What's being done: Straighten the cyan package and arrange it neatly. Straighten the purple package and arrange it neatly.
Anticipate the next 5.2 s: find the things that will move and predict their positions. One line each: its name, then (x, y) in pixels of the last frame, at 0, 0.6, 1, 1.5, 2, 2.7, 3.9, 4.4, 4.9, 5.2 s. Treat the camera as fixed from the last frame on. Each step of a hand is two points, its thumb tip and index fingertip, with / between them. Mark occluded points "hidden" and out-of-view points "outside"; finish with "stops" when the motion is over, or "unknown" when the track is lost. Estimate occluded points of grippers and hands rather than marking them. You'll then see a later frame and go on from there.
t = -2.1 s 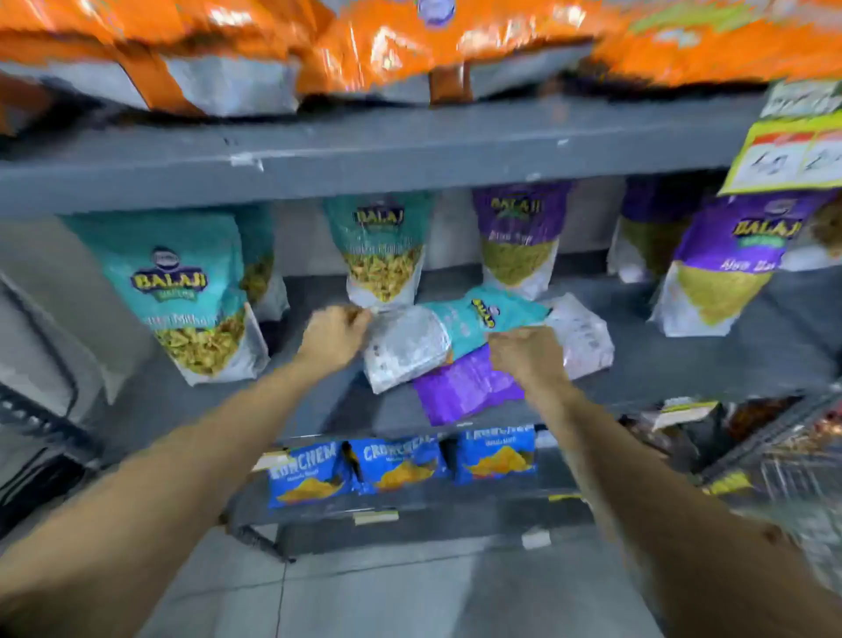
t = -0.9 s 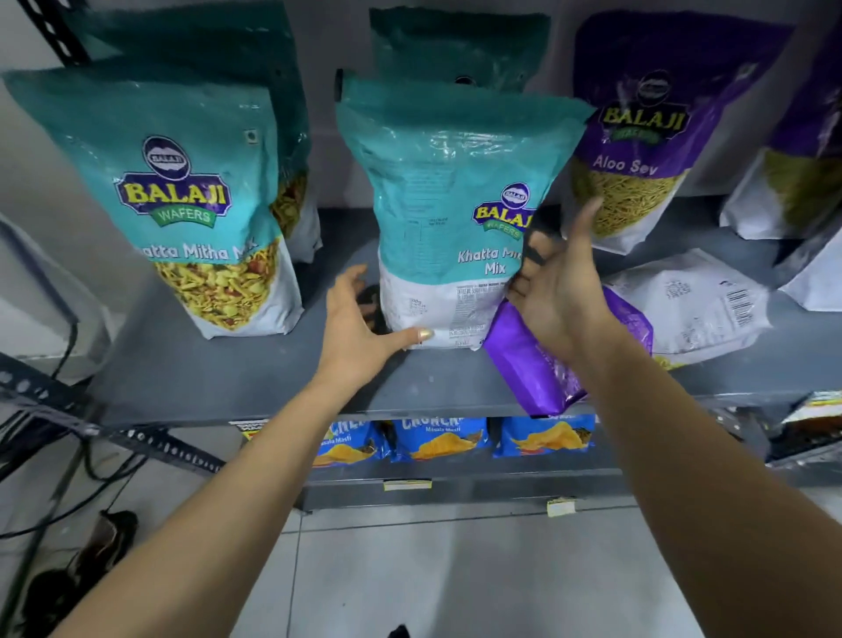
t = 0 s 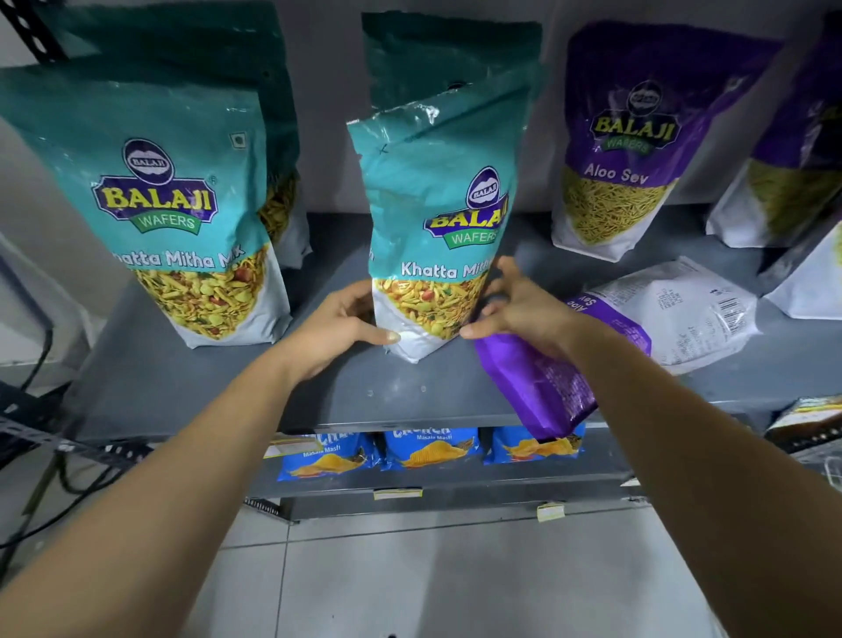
purple Balaji Aloo Sev pouch: (618, 329) (618, 329) (618, 329) (656, 346) (691, 304) (801, 222) (693, 222) (750, 217) (735, 234) (763, 250)
left hand: (394, 343)/(405, 293) (413, 223)/(398, 200) (372, 235)/(352, 253) (609, 369)/(616, 418) (660, 329)/(640, 342) (706, 119)/(666, 185) (637, 353)/(623, 324) (695, 162)/(699, 155) (700, 365)/(634, 308) (716, 381)/(645, 322)
right hand: (465, 338)/(477, 277) (458, 258)/(453, 221) (526, 215)/(518, 205) (636, 303)/(652, 303) (713, 314)/(674, 304) outside (685, 334)/(672, 271) outside (718, 368)/(701, 312) (732, 383)/(720, 320)

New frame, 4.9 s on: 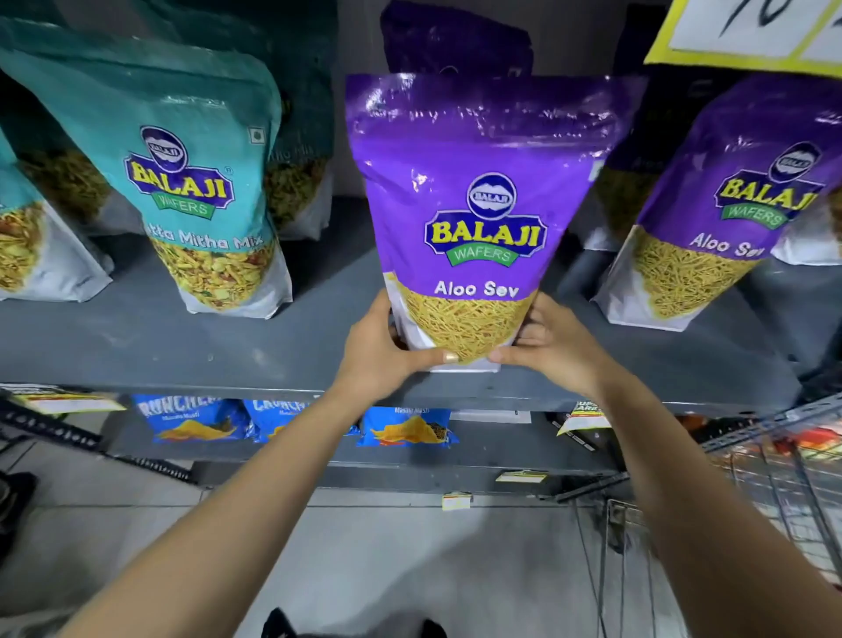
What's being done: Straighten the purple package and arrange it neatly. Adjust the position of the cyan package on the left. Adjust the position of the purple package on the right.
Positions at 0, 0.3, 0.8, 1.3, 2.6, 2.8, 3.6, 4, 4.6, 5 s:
cyan Balaji Khatta Mitha pouch: (184, 178) (184, 178) (184, 178) (200, 195) (163, 242) stops
purple Balaji Aloo Sev pouch: (479, 226) (498, 244) (481, 251) stops
cyan Balaji Khatta Mitha pouch: (32, 230) (32, 230) (32, 230) (32, 230) outside outside outside stops
purple Balaji Aloo Sev pouch: (737, 204) (737, 204) (737, 204) (737, 204) (737, 204) (737, 204) (737, 204) (737, 204) (734, 216) (775, 271)
left hand: (454, 355)/(419, 296) (464, 373)/(425, 310) (262, 356)/(248, 329) (202, 316)/(204, 274) outside outside outside (447, 456)/(453, 476) (654, 318)/(610, 285) (680, 366)/(636, 342)
right hand: (494, 362)/(497, 306) (501, 378)/(508, 316) (400, 398)/(402, 386) (225, 317)/(279, 267) outside/(58, 269) outside/(13, 298) (93, 433)/(103, 422) (568, 411)/(567, 418) (670, 330)/(706, 285) (707, 380)/(734, 337)

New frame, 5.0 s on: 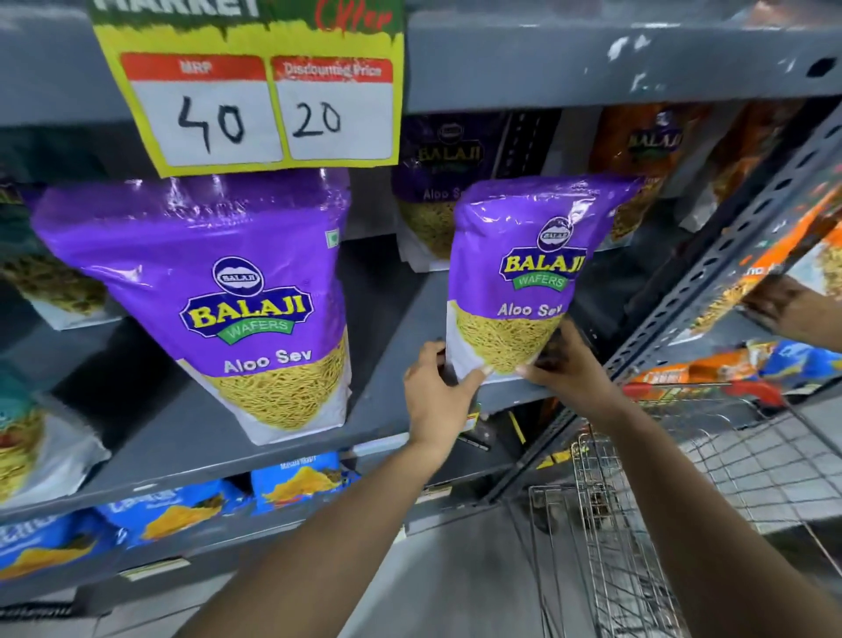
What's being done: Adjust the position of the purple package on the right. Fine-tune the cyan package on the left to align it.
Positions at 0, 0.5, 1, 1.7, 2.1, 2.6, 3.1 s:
cyan Balaji Khatta Mitha pouch: (29, 441) (29, 441) (29, 441) (29, 441) outside outside outside
purple Balaji Aloo Sev pouch: (239, 309) (239, 309) (252, 310) (269, 315) stops
purple Balaji Aloo Sev pouch: (526, 274) (524, 294) (524, 294) (524, 294) (524, 294) hidden hidden
left hand: (487, 366)/(454, 352) (471, 394)/(435, 365) (276, 426)/(232, 368) (58, 493)/(36, 517) outside outside outside
right hand: (518, 371)/(532, 329) (525, 373)/(577, 328) (312, 426)/(315, 361) (217, 479)/(223, 480) (26, 489)/(69, 424) outside outside

